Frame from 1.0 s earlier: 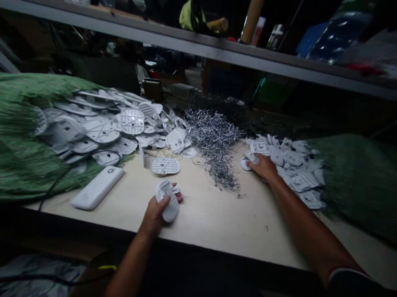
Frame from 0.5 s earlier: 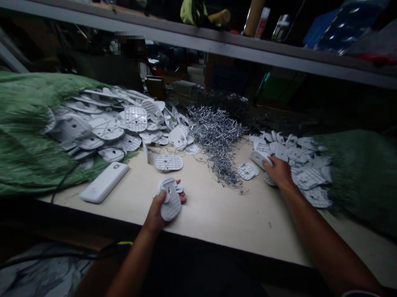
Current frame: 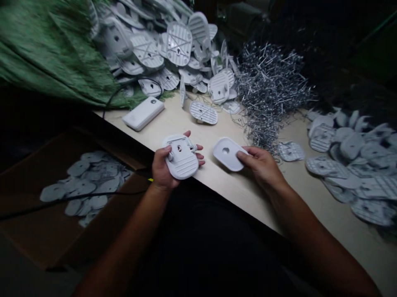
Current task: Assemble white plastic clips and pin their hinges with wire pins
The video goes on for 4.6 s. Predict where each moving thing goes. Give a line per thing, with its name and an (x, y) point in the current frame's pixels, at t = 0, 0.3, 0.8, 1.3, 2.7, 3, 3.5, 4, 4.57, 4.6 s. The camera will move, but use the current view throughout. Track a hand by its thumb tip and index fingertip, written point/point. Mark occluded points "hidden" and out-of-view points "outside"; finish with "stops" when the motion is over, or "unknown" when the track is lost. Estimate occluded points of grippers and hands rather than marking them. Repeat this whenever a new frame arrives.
white ribbed plastic clip half: (181, 157) (170, 161) (173, 159) (173, 159) (180, 161) (178, 157) (172, 154) (189, 161) (191, 154) (190, 153)
smooth white plastic clip half: (230, 154) (221, 150) (210, 151) (198, 153) (195, 161) (193, 156) (185, 153) (195, 155) (200, 146) (200, 144)
left hand: (172, 146)/(190, 131) (162, 149)/(180, 136) (167, 144)/(180, 138) (170, 146)/(180, 135) (168, 142)/(185, 138) (172, 142)/(184, 134) (170, 140)/(179, 130) (188, 152)/(188, 135) (181, 156)/(179, 143) (180, 156)/(178, 144)
right hand: (236, 153)/(234, 153) (226, 148)/(233, 137) (205, 162)/(204, 133) (188, 174)/(195, 133) (189, 187)/(195, 138) (185, 184)/(195, 133) (179, 180)/(185, 130) (208, 161)/(184, 141) (205, 158)/(189, 135) (203, 159)/(189, 133)

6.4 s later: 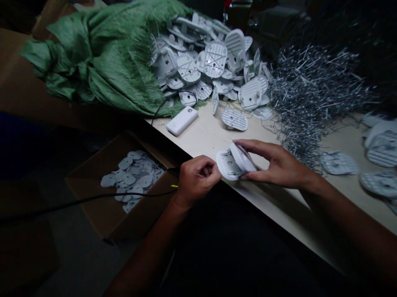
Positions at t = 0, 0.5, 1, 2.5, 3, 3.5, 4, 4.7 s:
white ribbed plastic clip half: (228, 166) (227, 174) (232, 171) (235, 171) (228, 173) (235, 167) (244, 169) (230, 165)
smooth white plastic clip half: (243, 158) (239, 161) (244, 156) (245, 155) (239, 156) (247, 151) (258, 154) (236, 155)
left hand: (217, 167)/(218, 172) (209, 163)/(211, 168) (212, 179)/(201, 190) (213, 165)/(217, 160) (206, 160)/(209, 160) (215, 157)/(217, 151) (230, 158)/(233, 150) (232, 156)/(227, 151)
right hand: (242, 178)/(235, 142) (247, 185)/(234, 152) (250, 181)/(238, 148) (249, 182)/(236, 149) (239, 183)/(227, 151) (244, 173)/(236, 145) (255, 174)/(251, 145) (247, 167)/(234, 146)

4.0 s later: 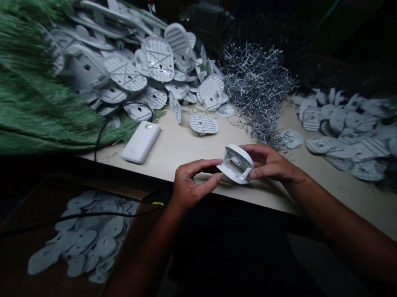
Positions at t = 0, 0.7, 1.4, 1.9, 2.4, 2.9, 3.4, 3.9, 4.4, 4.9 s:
white ribbed plastic clip half: (233, 173) (217, 174) (224, 159) stops
smooth white plastic clip half: (240, 155) (220, 162) (225, 147) stops
bent wire spring pin: hidden hidden (295, 155) (303, 146) (305, 159) (308, 160) (300, 158) (274, 153) (292, 154) (286, 156)
left hand: (223, 175)/(222, 163) (221, 169)/(211, 162) (223, 157)/(209, 152) (194, 159)/(185, 157) (189, 158)/(186, 159) (188, 158)/(186, 160) (191, 157)/(186, 159) (192, 159)/(189, 159) (193, 162)/(189, 161) (194, 163)/(192, 162)
right hand: (251, 181)/(235, 151) (238, 174)/(221, 159) (297, 157)/(292, 157) (308, 135)/(309, 141) (305, 159)/(305, 167) (309, 161)/(309, 165) (301, 163)/(302, 167) (280, 145)/(274, 151) (293, 149)/(290, 151) (295, 147)/(293, 147)

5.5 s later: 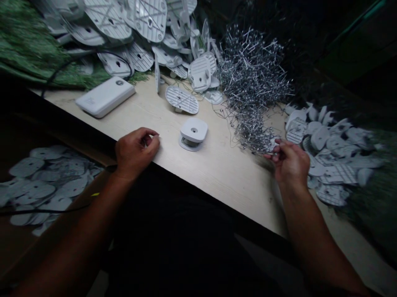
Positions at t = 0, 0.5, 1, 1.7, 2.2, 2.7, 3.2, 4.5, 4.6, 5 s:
bent wire spring pin: (274, 148) (270, 149) (267, 156) (276, 144) (279, 144) (272, 145) (275, 148) (223, 159) (223, 159) (210, 159)
left hand: (156, 138)/(157, 137) (157, 139)/(158, 138) (157, 140)/(157, 139) (160, 142)/(160, 139) (161, 142)/(161, 140) (163, 144)/(164, 141) (166, 147)/(165, 140) (198, 171)/(194, 162) (206, 174)/(202, 167) (210, 166)/(207, 172)
right hand: (270, 147)/(270, 144) (270, 149)/(270, 146) (269, 151)/(267, 149) (276, 139)/(274, 141) (281, 140)/(278, 139) (279, 140)/(277, 135) (277, 146)/(276, 142) (237, 162)/(238, 162) (231, 160)/(233, 157) (213, 160)/(217, 161)

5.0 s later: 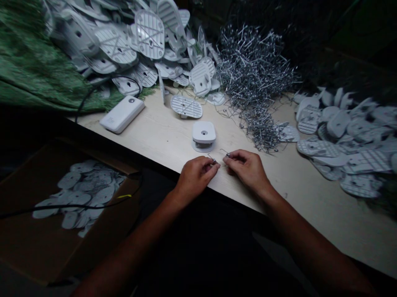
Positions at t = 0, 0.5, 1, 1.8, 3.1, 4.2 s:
white ribbed plastic clip half: (203, 144) (203, 144) (203, 144) (203, 144) (206, 148) (106, 131)
smooth white plastic clip half: (203, 132) (203, 132) (203, 132) (202, 130) (207, 133) (66, 121)
bent wire spring pin: (220, 158) (204, 158) (203, 158) (207, 153) hidden hidden
left hand: (220, 165)/(217, 171) (200, 157)/(197, 166) (200, 157)/(194, 156) (202, 154)/(206, 138) (198, 149)/(203, 138) (82, 135)/(110, 128)
right hand: (222, 159)/(227, 160) (206, 158)/(210, 156) (206, 155)/(211, 155) (212, 153)/(219, 150) (219, 147)/(214, 139) (211, 147)/(213, 141)

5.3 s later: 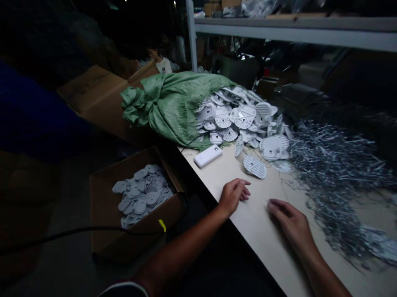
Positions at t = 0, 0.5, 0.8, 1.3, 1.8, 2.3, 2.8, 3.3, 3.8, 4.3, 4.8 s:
white ribbed plastic clip half: (254, 167) (254, 167) (249, 163) (265, 182) (236, 188) (235, 187) (236, 189) stops
white ribbed plastic clip half: (239, 146) (239, 146) (239, 146) (239, 146) (239, 146) (236, 146) (247, 157) stops
white ribbed plastic clip half: (274, 147) (274, 147) (274, 147) (274, 147) (274, 147) (274, 147) (274, 147) (271, 143) (259, 145) stops
tangled heap of wire pins: (335, 172) (335, 172) (335, 172) (335, 172) (335, 172) (335, 172) (335, 172) (335, 172) (335, 172) (357, 164) (361, 170)
left hand: (246, 180)/(251, 186) (249, 185)/(250, 192) (249, 185)/(249, 193) (247, 179)/(250, 183) (229, 174)/(238, 168) (227, 172)/(237, 169) (228, 172)/(240, 170) (231, 173)/(243, 168) (230, 174)/(242, 168) (227, 173)/(240, 167) (229, 175)/(243, 170)
right hand: (268, 205)/(269, 201) (256, 179)/(260, 165) (250, 175)/(250, 163) (268, 182)/(263, 182) (250, 167)/(251, 170) (244, 151)/(243, 148) (243, 168)/(241, 163) (268, 146)/(278, 135) (272, 149)/(276, 137) (308, 150)/(302, 143) (338, 166)/(327, 157)

